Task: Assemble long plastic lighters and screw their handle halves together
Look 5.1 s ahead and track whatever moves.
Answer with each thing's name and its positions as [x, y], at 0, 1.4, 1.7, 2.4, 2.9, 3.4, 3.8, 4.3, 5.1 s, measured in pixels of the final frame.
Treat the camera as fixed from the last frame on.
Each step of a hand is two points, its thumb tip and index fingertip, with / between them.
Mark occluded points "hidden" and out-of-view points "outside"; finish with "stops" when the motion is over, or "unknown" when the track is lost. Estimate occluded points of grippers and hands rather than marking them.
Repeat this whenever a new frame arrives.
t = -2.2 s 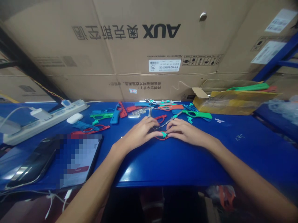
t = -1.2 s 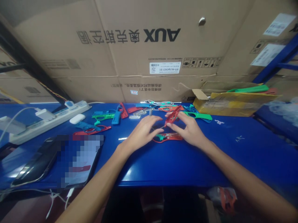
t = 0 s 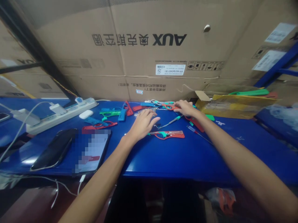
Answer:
red long lighter with metal nozzle: [168, 134] [166, 135] [167, 135] [166, 134] [165, 134] [163, 128] [167, 127] [170, 130] [168, 126]
red plastic handle cover half: [171, 108] [169, 129] [170, 129] [170, 129] [169, 129] [165, 123] [168, 121] [171, 125] [172, 122]
left hand: [159, 118]/[158, 117] [157, 136]/[156, 134] [156, 135]/[155, 134] [154, 133]/[154, 132] [152, 134]/[151, 134] [155, 126]/[156, 127] [157, 127]/[163, 126] [167, 128]/[170, 120] [163, 126]/[166, 123]
right hand: [174, 109]/[174, 106] [171, 138]/[165, 133] [171, 139]/[166, 129] [172, 137]/[170, 133] [171, 137]/[170, 133] [172, 129]/[168, 126] [174, 127]/[169, 125] [171, 130]/[175, 129] [174, 130]/[179, 130]

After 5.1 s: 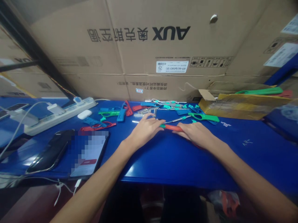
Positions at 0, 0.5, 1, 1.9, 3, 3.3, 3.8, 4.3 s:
red long lighter with metal nozzle: [169, 128] [171, 127] [163, 122] [170, 141] [160, 147] [163, 149] [167, 155] [167, 156]
red plastic handle cover half: [172, 128] [174, 127] [167, 121] [174, 141] [164, 146] [167, 149] [171, 156] [171, 156]
left hand: [164, 128]/[166, 124] [167, 128]/[169, 124] [161, 127]/[160, 123] [174, 148]/[172, 139] [163, 151]/[161, 143] [165, 155]/[164, 147] [169, 162]/[171, 147] [166, 160]/[170, 151]
right hand: [175, 131]/[181, 131] [175, 132]/[180, 131] [201, 109]/[204, 103] [250, 149]/[247, 146] [246, 145]/[244, 144] [255, 144]/[254, 145] [183, 150]/[181, 150] [184, 151]/[179, 154]

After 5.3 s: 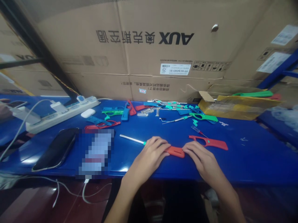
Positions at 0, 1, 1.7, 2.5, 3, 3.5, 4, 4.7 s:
small screwdriver: [198, 131] [198, 131] [199, 126] [201, 140] [197, 140] [199, 139] [196, 141] [195, 141]
right hand: [188, 150]/[183, 153] [182, 157]/[180, 152] [202, 126]/[199, 126] [197, 145]/[210, 128] [199, 143]/[204, 130] [198, 137]/[198, 127] [200, 140]/[194, 126] [199, 136]/[194, 125]

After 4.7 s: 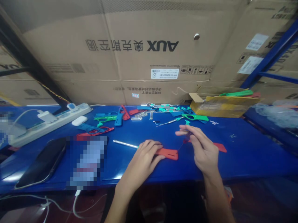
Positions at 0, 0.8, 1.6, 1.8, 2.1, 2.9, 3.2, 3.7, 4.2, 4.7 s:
small screwdriver: [186, 141] [188, 140] [188, 143] [185, 141] [184, 142] [186, 144] [185, 145] [184, 144] [184, 148] [181, 142]
right hand: [190, 136]/[184, 126] [188, 140]/[191, 128] [188, 140]/[189, 131] [190, 139]/[183, 126] [187, 140]/[181, 133] [189, 142]/[181, 130] [187, 140]/[182, 131] [190, 143]/[182, 135] [184, 146]/[184, 142] [176, 154]/[175, 152]

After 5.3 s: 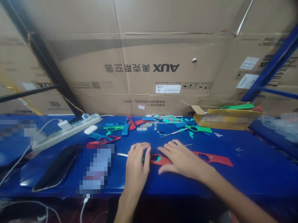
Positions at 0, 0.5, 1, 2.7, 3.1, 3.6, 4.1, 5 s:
red long lighter with metal nozzle: [158, 160] [174, 126] [183, 121] hidden [236, 103] stops
red plastic handle cover half: [160, 160] [175, 126] [184, 121] hidden [238, 103] stops
blue plastic handle half: [126, 128] [126, 128] [126, 128] [126, 128] [126, 128] [125, 120] [130, 114] [167, 158]
left hand: [149, 150]/[152, 148] [161, 159]/[164, 161] [161, 160]/[163, 164] [163, 160]/[164, 164] [162, 155]/[162, 160] [136, 121]/[132, 121] [133, 119]/[129, 111] [169, 132]/[168, 130]
right hand: [159, 168]/[159, 151] [176, 128]/[172, 125] [183, 123]/[186, 127] unknown

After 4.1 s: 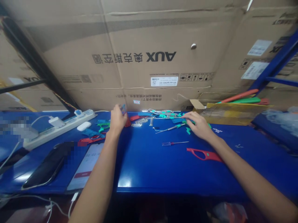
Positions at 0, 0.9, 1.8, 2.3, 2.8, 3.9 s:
blue plastic handle half: [123, 110] [160, 155] [163, 154] stops
metal nozzle tube with green collar and wires: [173, 128] [173, 128] [177, 115] [179, 111] [172, 126] [141, 149]
left hand: [127, 114]/[122, 106] [163, 129]/[163, 126] [169, 120]/[169, 128] [168, 121]/[169, 121] [172, 128]/[176, 127] [148, 149]/[154, 145]
right hand: [186, 119]/[179, 120] [167, 150]/[168, 150] [175, 122]/[171, 121] [179, 118]/[177, 120] [174, 126]/[173, 133] [170, 146]/[169, 147]

